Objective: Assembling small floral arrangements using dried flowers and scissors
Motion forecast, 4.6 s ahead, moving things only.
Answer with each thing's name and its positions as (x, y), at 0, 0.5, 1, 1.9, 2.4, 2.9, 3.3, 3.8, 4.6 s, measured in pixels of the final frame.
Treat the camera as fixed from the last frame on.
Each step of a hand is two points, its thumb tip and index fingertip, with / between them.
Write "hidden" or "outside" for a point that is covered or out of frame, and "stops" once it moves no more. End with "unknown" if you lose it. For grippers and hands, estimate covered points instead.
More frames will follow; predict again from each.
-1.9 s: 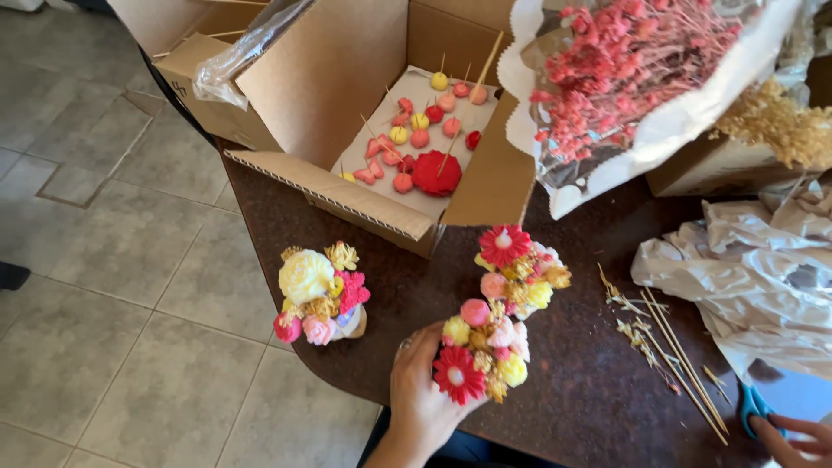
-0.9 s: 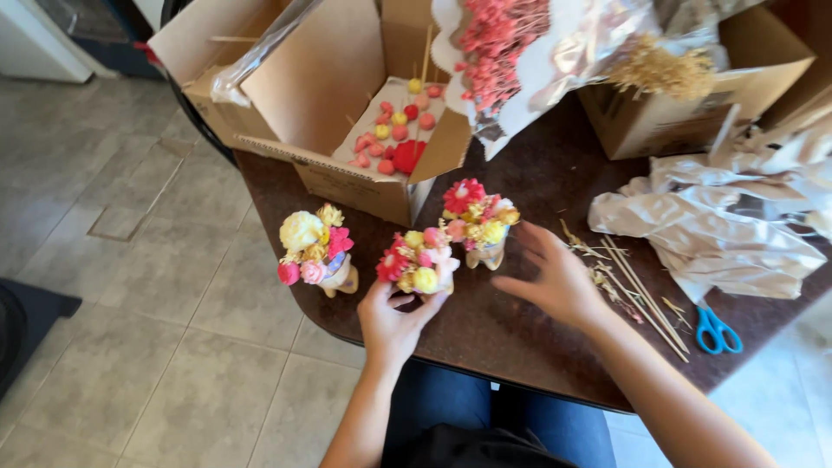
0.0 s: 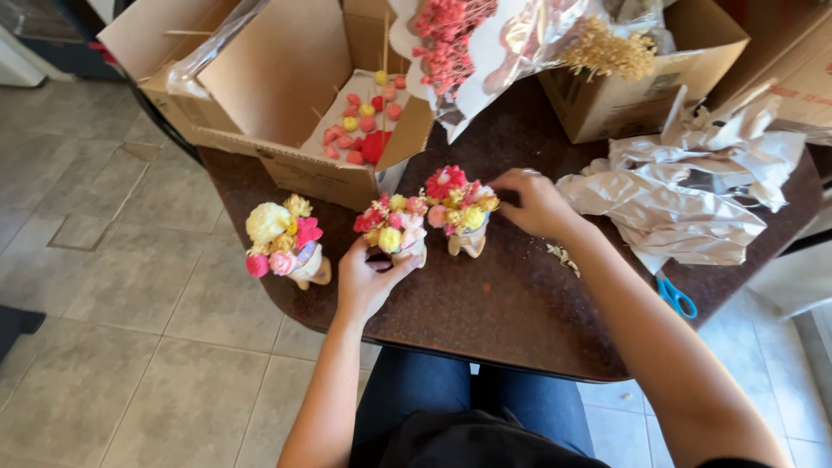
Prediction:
small floral arrangement with large cream flower: (286, 242) (286, 242) (286, 242) (286, 242) (286, 242) (286, 242) (286, 242) (286, 242) (323, 254)
right hand: (496, 210)/(488, 193) (453, 207)/(456, 198) (478, 174)/(477, 165) (357, 140)/(340, 124) (353, 108)/(337, 101) (461, 247)/(488, 203) (477, 342)/(473, 290) (499, 286)/(518, 230) (461, 248)/(487, 210)

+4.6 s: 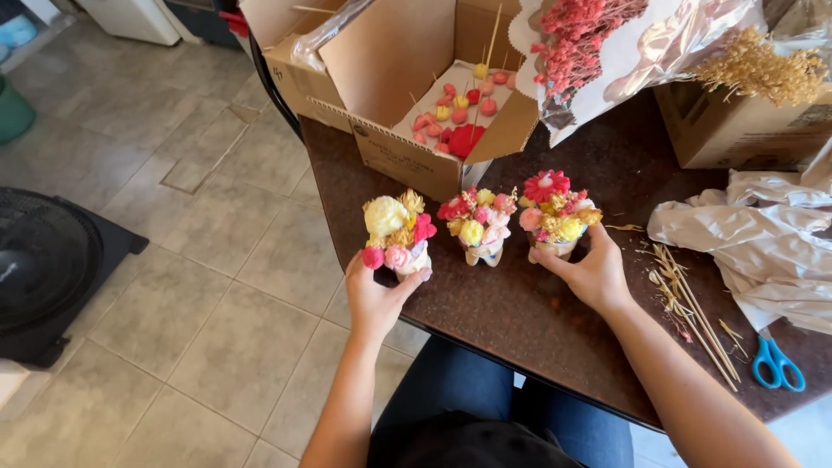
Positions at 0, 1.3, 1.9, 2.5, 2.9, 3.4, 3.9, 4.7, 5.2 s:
small floral arrangement with red daisy and yellow flowers: (556, 214) (555, 220) (555, 220) (554, 219) (553, 220) (553, 219) (567, 229) (558, 222) (553, 218)
small floral arrangement with large cream flower: (398, 237) (421, 235) stops
left hand: (425, 272)/(393, 251) (443, 266)/(374, 206) (450, 254)/(429, 194) (454, 258)/(444, 190) (494, 256)/(488, 192) (514, 261)/(510, 201) (570, 273)/(586, 197) (622, 260)/(611, 186) (614, 347)/(634, 320)
right hand: (534, 257)/(568, 224) (535, 261)/(573, 231) (533, 259)/(570, 228) (532, 261)/(570, 230) (534, 261)/(572, 232) (535, 262)/(572, 233) (539, 262)/(571, 230) (555, 261)/(577, 220) (546, 261)/(571, 241)

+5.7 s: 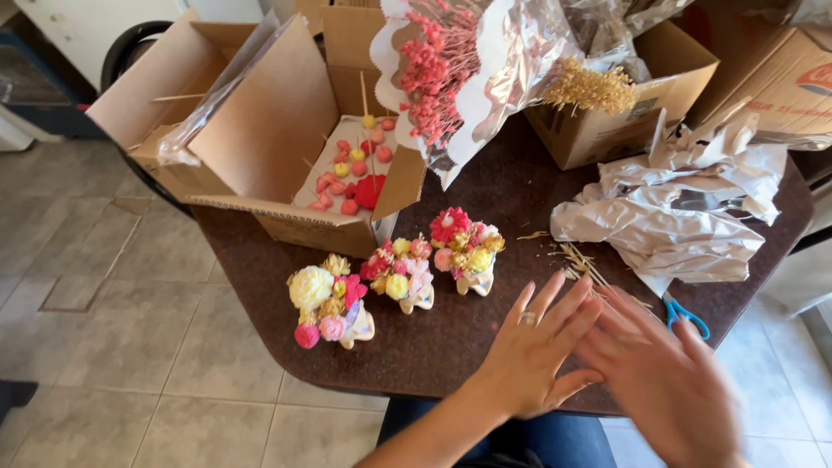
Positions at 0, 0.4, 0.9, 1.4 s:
small floral arrangement with red daisy and yellow flowers: (465, 250) (465, 250) (532, 226) (602, 219)
left hand: (596, 378)/(597, 307) (486, 375)/(498, 376) (465, 314)/(507, 312) (551, 286)/(595, 279)
right hand: (674, 326)/(601, 292) (501, 300)/(513, 250) (525, 271)/(528, 238) (581, 286)/(583, 238)

